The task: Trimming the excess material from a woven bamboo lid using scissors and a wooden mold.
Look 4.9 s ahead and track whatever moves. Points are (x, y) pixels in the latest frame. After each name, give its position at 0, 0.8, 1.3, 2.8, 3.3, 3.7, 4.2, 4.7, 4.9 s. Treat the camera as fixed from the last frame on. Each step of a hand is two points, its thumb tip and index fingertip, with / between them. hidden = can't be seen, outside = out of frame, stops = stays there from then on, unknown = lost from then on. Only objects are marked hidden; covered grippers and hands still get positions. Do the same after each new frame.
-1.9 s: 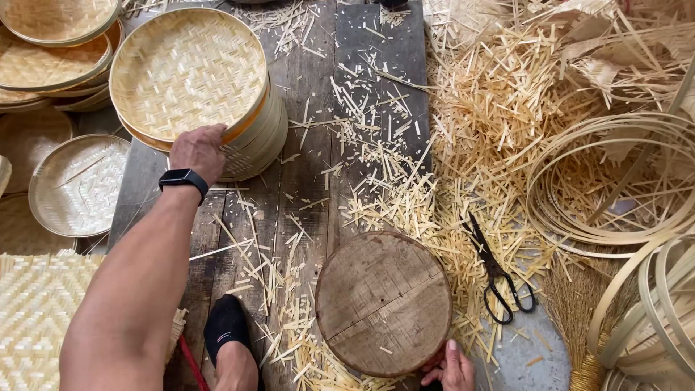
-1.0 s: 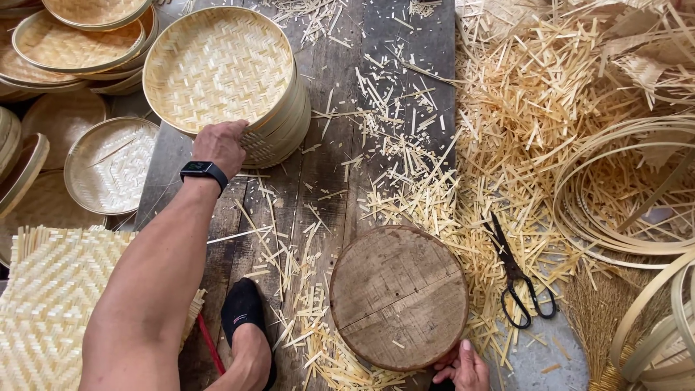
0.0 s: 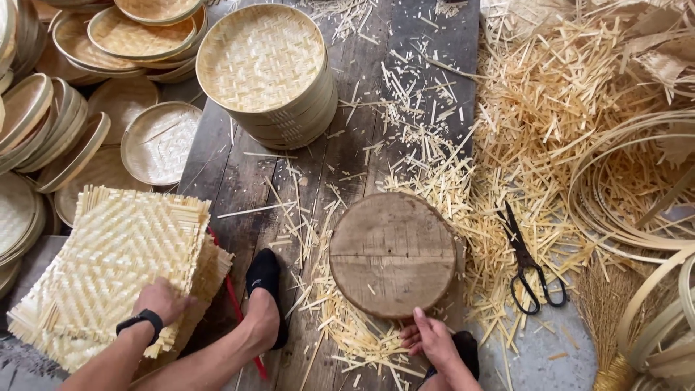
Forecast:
woven bamboo mat: (122, 266) (60, 195) (402, 257) (400, 252) (391, 254) (404, 258) stops
bamboo rim hoop: hidden hidden hidden hidden outside outside (456, 212) (433, 290) (422, 301)
left hand: (192, 300)/(164, 293) (266, 272)/(278, 251) (367, 334)/(372, 310) (344, 253)/(331, 256) (348, 253)/(329, 241) (414, 231)/(393, 186) (328, 189)/(350, 201) (341, 214)/(347, 235) (359, 211)/(350, 235)
right hand: (419, 311)/(407, 332) (440, 302)/(426, 308) (453, 278)/(457, 274) (408, 294)/(415, 260) outside outside (614, 213)/(575, 233) (558, 232)/(556, 261) (523, 237)/(532, 275)

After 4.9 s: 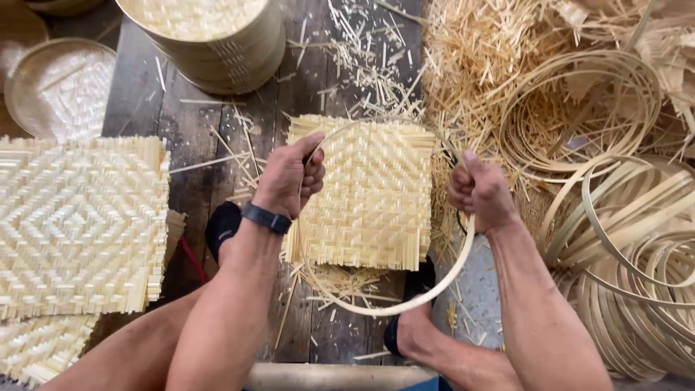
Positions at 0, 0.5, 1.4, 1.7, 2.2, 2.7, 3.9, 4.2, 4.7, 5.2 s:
woven bamboo mat: (361, 193) (361, 193) (361, 193) (361, 193) (361, 193) (361, 193) (359, 172) (361, 168) (357, 186) (354, 195)
bamboo rim hoop: (386, 215) (373, 177) (368, 163) (366, 164) (356, 189) (354, 189) (359, 179) (360, 179) (358, 191) (355, 197)
left hand: (317, 134)/(310, 159) (274, 130)/(283, 151) (275, 158)/(286, 175) (273, 164)/(290, 172) (292, 186)/(285, 183) (289, 187)/(284, 185) (362, 123)/(359, 114) (357, 125)/(358, 124) (363, 121)/(352, 137) (358, 131)/(348, 143)
right hand: (469, 147)/(476, 179) (476, 152)/(470, 182) (468, 150)/(432, 163) (459, 156)/(437, 162) (417, 187)/(423, 181) (417, 189)/(420, 184) (324, 242)/(330, 199) (324, 232)/(330, 203) (371, 131)/(374, 138) (401, 149)/(395, 177)

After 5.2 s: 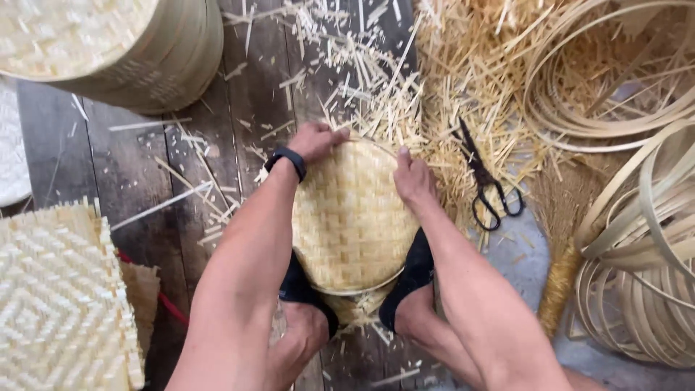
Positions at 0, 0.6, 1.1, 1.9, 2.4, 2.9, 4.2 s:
round wooden mold: hidden hidden hidden hidden (363, 222) (354, 228) (352, 233)
woven bamboo mat: (353, 214) (352, 221) (349, 222) (344, 222) (366, 261) (356, 232) (354, 237)
bamboo rim hoop: (354, 214) (356, 222) (353, 222) (344, 223) (366, 263) (356, 232) (354, 236)
black metal scissors: (482, 176) (482, 176) (482, 176) (482, 176) (482, 176) (471, 175) (419, 191)
left hand: (345, 132)/(336, 144) (286, 126)/(285, 117) (267, 170)/(275, 183) (249, 197)/(253, 208) (212, 202)/(256, 202) (335, 197)/(283, 194) (394, 240)/(366, 194)
right hand: (404, 147)/(400, 180) (300, 131)/(309, 136) (279, 163)/(322, 167) (438, 235)/(442, 221) (482, 201)/(451, 190) (478, 203)/(500, 193) (435, 213)/(450, 192)

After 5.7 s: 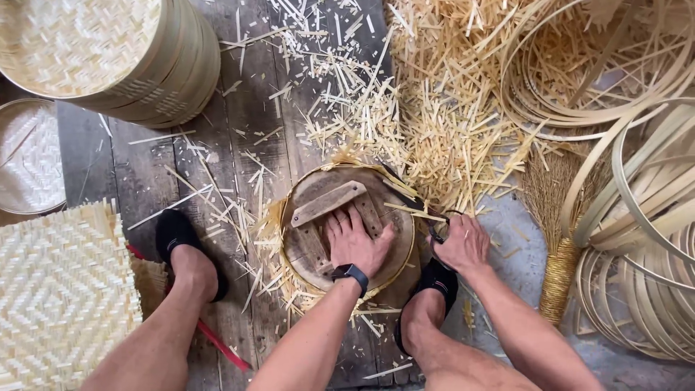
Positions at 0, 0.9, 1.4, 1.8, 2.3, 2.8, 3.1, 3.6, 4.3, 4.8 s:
black metal scissors: (421, 209) (407, 188) (410, 185) (411, 192) (424, 204) (428, 207) (419, 202) stops
left hand: (392, 228)/(348, 204) (386, 253)/(354, 210) (379, 270)/(361, 214) (365, 290)/(368, 228) (395, 236)/(340, 200) (392, 236)/(336, 201) (383, 244)/(338, 200) (381, 267)/(361, 206) (383, 271)/(368, 209) (365, 279)/(377, 227)
right hand: (431, 237)/(453, 226) (429, 208)/(440, 188) (427, 201)/(443, 187) (433, 212)/(449, 188) (440, 231)/(461, 216) (441, 225)/(460, 211) (444, 212)/(455, 215) (442, 211)/(448, 206) (439, 207)/(455, 201) (442, 215)/(453, 197)

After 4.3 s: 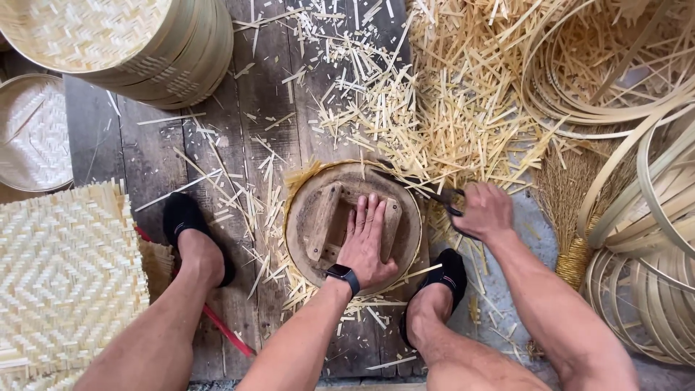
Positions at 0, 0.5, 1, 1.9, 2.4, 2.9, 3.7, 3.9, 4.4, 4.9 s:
black metal scissors: (437, 197) (433, 193) (434, 193) (432, 194) (439, 208) (435, 196) (442, 203) (433, 195) (424, 185) (501, 170)
left hand: (391, 264)/(380, 200) (373, 271)/(388, 219) (406, 232)/(357, 205) (398, 263)/(375, 212) (398, 263)/(375, 212) (393, 273)/(377, 218) (392, 276)/(379, 218) (390, 274)/(378, 218) (372, 291)/(381, 232) (374, 264)/(377, 243)
right hand: (451, 201)/(468, 196) (453, 209)/(466, 191) (448, 206)/(468, 195) (450, 210)/(463, 202) (459, 221)/(470, 222) (453, 212)/(468, 205) (452, 216)/(470, 201) (448, 209)/(461, 200) (442, 195)/(456, 190) (500, 190)/(525, 188)

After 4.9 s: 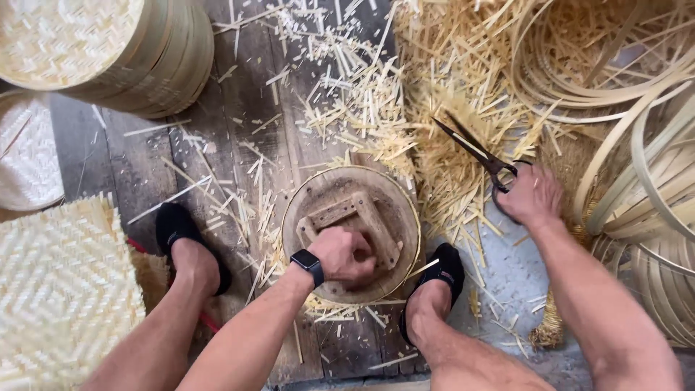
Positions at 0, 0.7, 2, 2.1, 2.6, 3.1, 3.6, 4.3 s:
round wooden mold: (351, 235) (350, 236) (347, 232) (350, 234) (355, 208) (345, 209) (414, 205) (359, 268)
woven bamboo mat: hidden hidden hidden hidden hidden hidden (352, 164) (328, 192)
bamboo rim hoop: (351, 235) (354, 234) (348, 232) (349, 234) (354, 210) (344, 214) (352, 164) (328, 192)
left hand: (366, 269)/(369, 247) (412, 190)/(396, 180) (291, 207)/(284, 211) (290, 209)/(285, 212) (332, 272)/(323, 274) (322, 263)/(301, 257) (319, 225)/(303, 188) (244, 161)/(249, 168)
right hand: (492, 185)/(517, 181) (418, 226)/(421, 228) (407, 244)/(411, 245) (409, 246)/(413, 246) (416, 234)/(418, 234) (392, 211)/(404, 186) (487, 197)/(443, 182) (429, 230)/(411, 243)

